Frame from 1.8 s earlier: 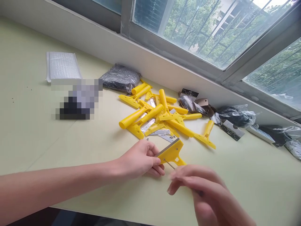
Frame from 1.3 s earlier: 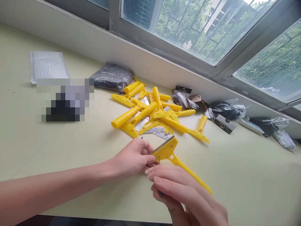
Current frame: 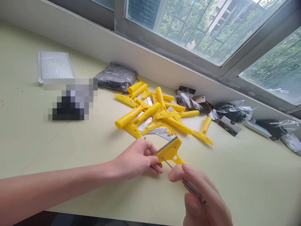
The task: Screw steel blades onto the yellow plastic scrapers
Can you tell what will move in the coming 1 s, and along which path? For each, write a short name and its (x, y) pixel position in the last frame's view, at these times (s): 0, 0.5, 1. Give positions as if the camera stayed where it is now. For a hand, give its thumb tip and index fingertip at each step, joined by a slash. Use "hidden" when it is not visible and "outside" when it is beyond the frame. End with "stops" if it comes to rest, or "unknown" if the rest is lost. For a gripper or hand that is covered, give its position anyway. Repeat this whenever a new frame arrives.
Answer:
yellow scraper with steel blade: (179, 161) (184, 164) (186, 164)
small metal screwdriver: (187, 183) (171, 172) (171, 198)
right hand: (187, 190)/(189, 169) (180, 198)/(173, 196) (163, 188)/(163, 191)

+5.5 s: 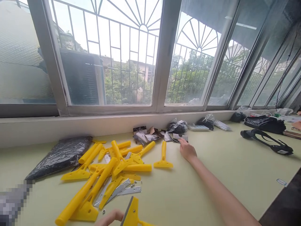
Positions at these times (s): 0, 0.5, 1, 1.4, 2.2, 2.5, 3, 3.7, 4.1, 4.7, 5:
yellow scraper with steel blade: hidden hidden (149, 219) (152, 191) (145, 184) (150, 177) (144, 175) (158, 173) (150, 178) stops
small metal screwdriver: hidden hidden (185, 145) (188, 150) (161, 161) (137, 176) (154, 187) (145, 187) (146, 177) (144, 183) (143, 186)
folded cardboard packaging card: (183, 139) (179, 142) (179, 143) (177, 156) (154, 174) (126, 180) (127, 196) (133, 182) (133, 183) (137, 177) (135, 181)
right hand: (178, 145)/(179, 141) (177, 143)/(180, 139) (182, 144)/(185, 143) (182, 146)/(178, 150) (157, 166)/(154, 168) (132, 192)/(127, 179) (148, 185)/(143, 181) (140, 191)/(136, 174) (140, 182)/(142, 163) (141, 176)/(143, 176) (138, 180)/(141, 178)

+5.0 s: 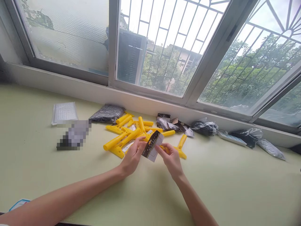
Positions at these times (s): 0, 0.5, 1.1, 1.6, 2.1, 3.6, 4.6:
yellow scraper with steel blade: (165, 149) (161, 162) (162, 176) (163, 178) (161, 173) (164, 171) (167, 171)
folded cardboard packaging card: (153, 146) (149, 153) (151, 153) (153, 153) (152, 149) (158, 148) (159, 151)
left hand: (144, 142)/(147, 138) (147, 148)/(143, 140) (146, 143)/(144, 142) (150, 148)/(147, 149) (148, 146)/(145, 148) (150, 154)/(150, 139) (147, 146)/(145, 150)
right hand: (157, 145)/(157, 147) (154, 157)/(154, 159) (153, 152)/(153, 156) (162, 147)/(158, 154) (151, 157)/(152, 168) (153, 157)/(155, 154) (156, 164)/(157, 154)

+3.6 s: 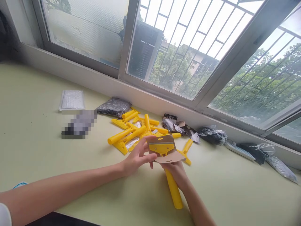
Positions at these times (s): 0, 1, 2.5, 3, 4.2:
yellow scraper with steel blade: (170, 176) (173, 176) (175, 177) (170, 174) (216, 164)
folded cardboard packaging card: (165, 149) (166, 154) (168, 148) (160, 148) (228, 161)
left hand: (158, 155)/(158, 139) (154, 146)/(151, 150) (156, 150)/(152, 151) (157, 150)/(153, 144) (155, 145)/(152, 149)
right hand: (159, 159)/(160, 155) (162, 166)/(162, 156) (166, 151)/(164, 159) (164, 148)/(163, 159) (231, 167)/(227, 169)

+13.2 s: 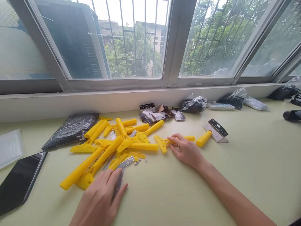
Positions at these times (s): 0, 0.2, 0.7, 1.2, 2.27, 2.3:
small metal screwdriver: (173, 144) (171, 143) (173, 151) (173, 161) (136, 165) (139, 158)
yellow scraper without blade: (174, 141) (173, 141) (177, 154) (177, 166) (142, 194) (145, 187)
flat steel blade: (118, 184) (120, 169) (124, 170) (120, 177) (126, 188) (127, 189)
left hand: (125, 184)/(122, 173) (118, 177)/(121, 169) (115, 182)/(123, 172) (115, 178)/(118, 174) (114, 197)/(124, 189) (114, 194)/(123, 192)
right hand: (172, 145)/(168, 140) (170, 144)/(169, 141) (173, 149)/(175, 153) (164, 171)/(175, 166) (122, 184)/(124, 195) (126, 174)/(129, 187)

